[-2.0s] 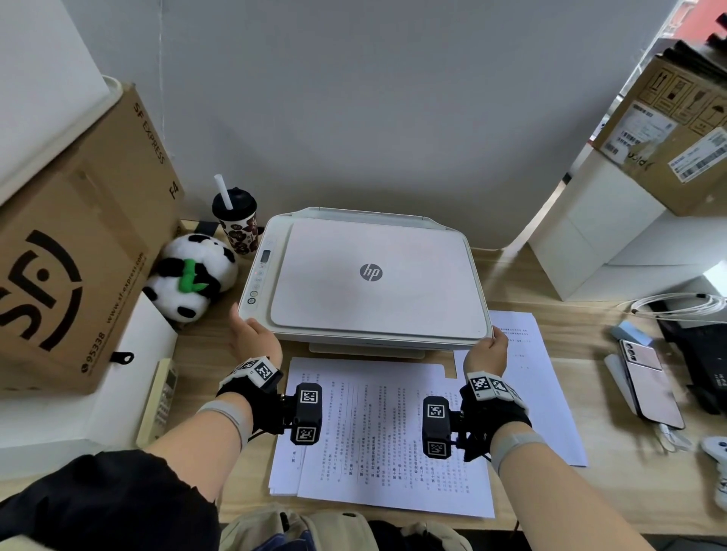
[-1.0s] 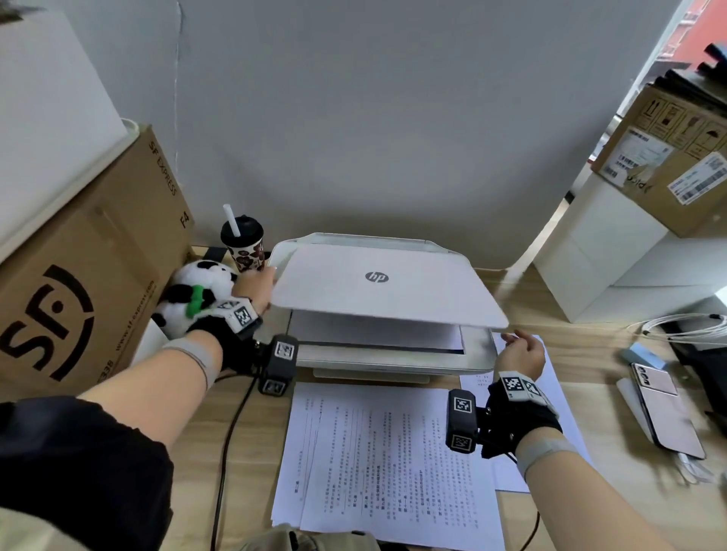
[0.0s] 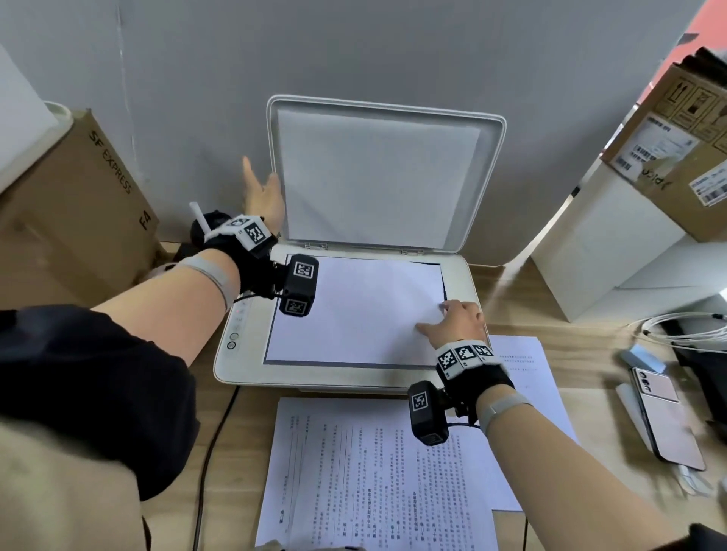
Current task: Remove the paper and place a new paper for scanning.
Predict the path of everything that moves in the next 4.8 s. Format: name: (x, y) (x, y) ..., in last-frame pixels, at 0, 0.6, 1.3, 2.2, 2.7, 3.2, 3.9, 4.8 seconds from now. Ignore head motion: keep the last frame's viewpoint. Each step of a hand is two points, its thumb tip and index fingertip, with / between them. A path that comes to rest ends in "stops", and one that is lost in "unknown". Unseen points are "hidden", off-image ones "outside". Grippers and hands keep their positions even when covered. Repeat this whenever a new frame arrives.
printed paper sheet: (357, 311) (372, 283) (377, 303) (408, 340) (574, 391) (559, 438) (528, 434) (519, 429)
left hand: (270, 175)/(240, 159) (286, 274)/(277, 282) (279, 270)/(293, 280) (296, 309)/(302, 325) (345, 415)/(346, 444) (295, 430)/(293, 437) (295, 427)/(294, 430) (320, 449)/(306, 452)
right hand: (421, 323)/(444, 307) (451, 304)/(444, 309) (474, 301)/(471, 292) (477, 365)/(485, 381) (561, 448)/(558, 467) (563, 495)/(583, 501) (516, 467)/(511, 477) (494, 439)/(495, 449)

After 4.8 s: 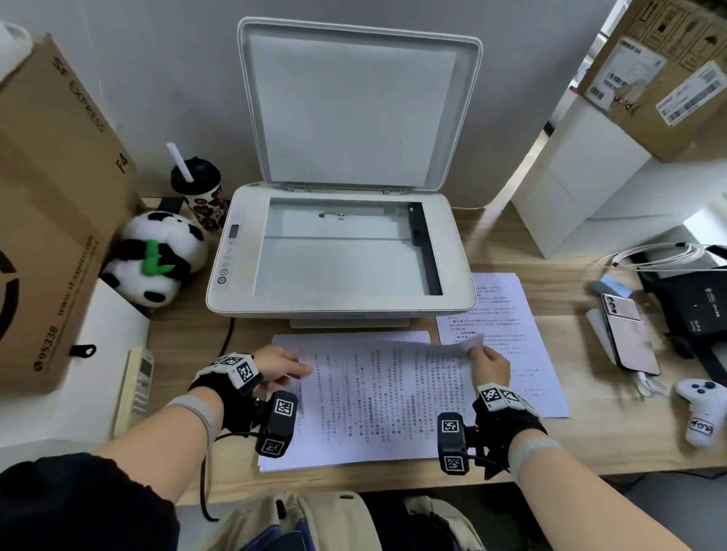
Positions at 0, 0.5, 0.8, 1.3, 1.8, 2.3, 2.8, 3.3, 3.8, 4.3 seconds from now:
white HP scanner lid: (357, 108) (357, 108) (357, 108) (357, 108) (357, 108) (357, 108) (357, 108) (357, 108) (358, 106) (356, 127)
printed paper sheet: (384, 398) (400, 241) (363, 190) (345, 250) stops
left hand: (314, 374)/(301, 379) (311, 197)/(309, 207) (233, 167)/(265, 179) (269, 262)/(274, 257) (297, 272)/(286, 243) (297, 271)/(285, 245) (297, 268)/(285, 242) (298, 267)/(282, 237) (267, 139)/(249, 122) (216, 117)/(230, 114)
right hand: (473, 357)/(474, 363) (524, 216)/(511, 222) (499, 198)/(472, 201) (427, 276)/(421, 269) (408, 273)/(416, 254) (407, 270)/(415, 249) (406, 268)/(414, 245) (407, 265)/(416, 241) (454, 235)/(449, 226) (477, 222)/(466, 219)

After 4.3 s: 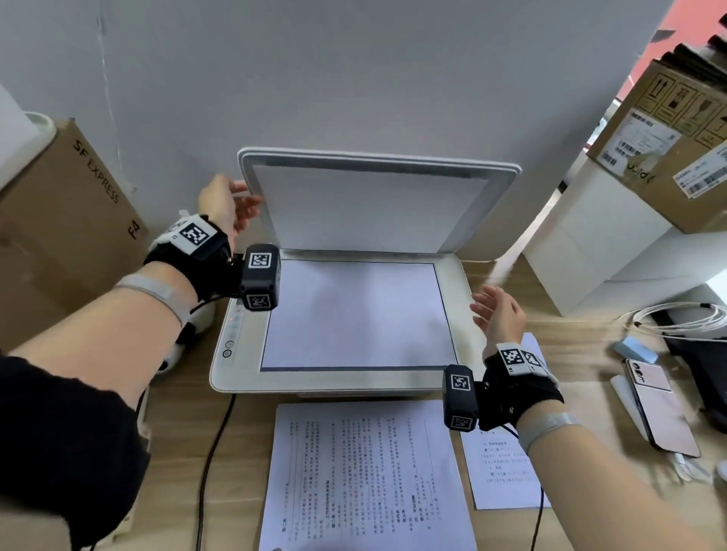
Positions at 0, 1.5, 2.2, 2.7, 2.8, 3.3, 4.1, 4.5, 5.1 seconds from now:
white HP scanner lid: (370, 203) (364, 315) stops
left hand: (229, 191)/(243, 188) (234, 316)/(237, 334) (228, 366)/(204, 350) (228, 378)/(207, 356) stops
right hand: (494, 292)/(483, 289) (503, 352)/(495, 344) (499, 370)/(490, 356) (496, 378)/(493, 358) stops

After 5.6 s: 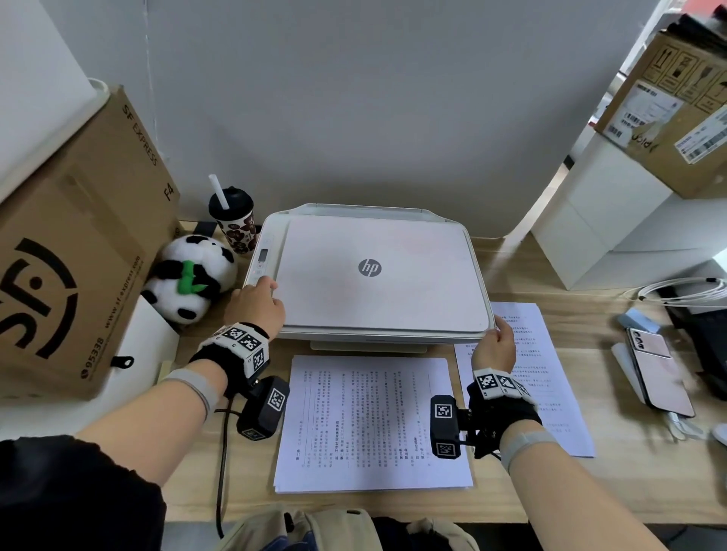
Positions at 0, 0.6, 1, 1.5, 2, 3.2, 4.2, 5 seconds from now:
white HP scanner lid: (375, 273) (384, 215) (385, 165) (383, 143) stops
printed paper sheet: hidden (369, 272) (369, 272) (365, 268) (362, 267) (378, 224) (403, 291) (533, 375)
left hand: (267, 296)/(271, 284) (265, 187)/(270, 199) (300, 143)/(287, 118) (302, 169)/(302, 159) (286, 245)/(296, 237) (285, 229)/(292, 223) (304, 281)/(302, 278) (339, 359)/(348, 372)
right hand: (496, 332)/(492, 316) (510, 300)/(501, 284) (443, 287)/(450, 283) (425, 288)/(446, 275) (426, 287)/(447, 273) (475, 237)/(471, 230) (463, 319)/(466, 332) (509, 434)/(509, 435)

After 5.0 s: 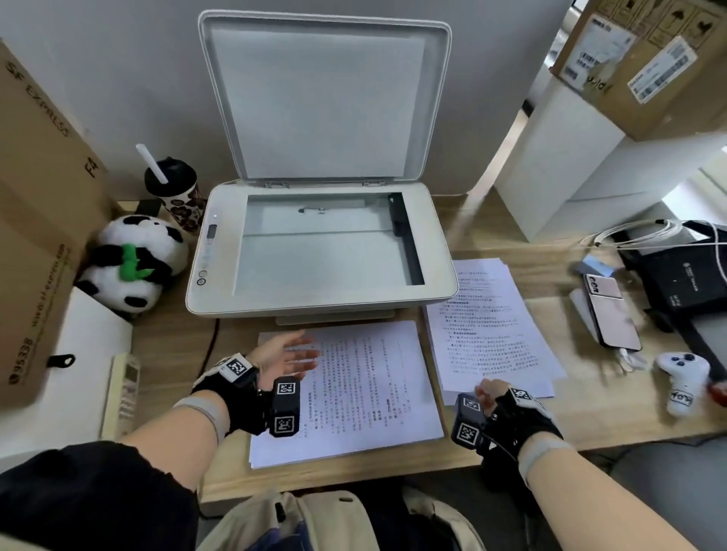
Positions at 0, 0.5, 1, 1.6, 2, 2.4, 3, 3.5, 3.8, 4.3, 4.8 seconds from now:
printed paper sheet: (491, 329) (482, 329) (473, 329) stops
printed paper sheet: (344, 390) (344, 390) (344, 390) (344, 390) (341, 389) (342, 386) (363, 368) (370, 199) (338, 188) (325, 242) (327, 238)
left hand: (305, 333)/(315, 344) (263, 340)/(274, 344) (254, 358)/(260, 361) (252, 355)/(258, 358) (257, 357)/(264, 361) (257, 357)/(262, 362) (292, 351)/(278, 356) (266, 170)/(273, 179) (205, 167)/(237, 186) (252, 263)/(253, 250) (268, 273)/(263, 246)
right hand: (477, 384)/(476, 386) (468, 377)/(476, 382) (429, 359)/(422, 366) (415, 351)/(424, 346) (413, 358)/(418, 357) (408, 352)/(418, 352) (453, 329)/(444, 328) (472, 186)/(472, 191) (458, 197)/(436, 193) (398, 264)/(402, 247) (388, 263)/(403, 241)

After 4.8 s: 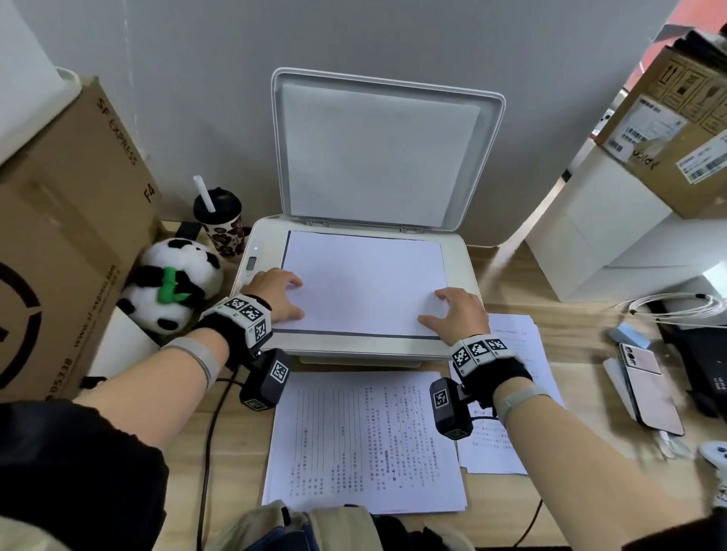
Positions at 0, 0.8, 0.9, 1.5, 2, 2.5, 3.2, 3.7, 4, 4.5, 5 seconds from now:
white HP scanner lid: (382, 152) (382, 152) (382, 152) (382, 152) (382, 150) (382, 160) (369, 274) (368, 286) stops
left hand: (303, 312)/(300, 284) (299, 316)/(293, 282) (298, 315)/(294, 282) (298, 316)/(294, 282) (295, 188)/(269, 169) (267, 160)/(274, 151) (223, 267)/(236, 262) (245, 282)/(248, 300) (235, 284)/(241, 299) (219, 317)/(223, 309) (229, 337)/(216, 319)
right hand: (422, 314)/(438, 293) (420, 314)/(436, 289) (420, 313)/(436, 289) (421, 313)/(437, 290) (467, 269)/(462, 267) (486, 266)/(480, 262) (498, 312)/(485, 317) (503, 326)/(489, 314) (504, 329)/(493, 319) (491, 335)/(486, 331) (494, 346)/(491, 331)

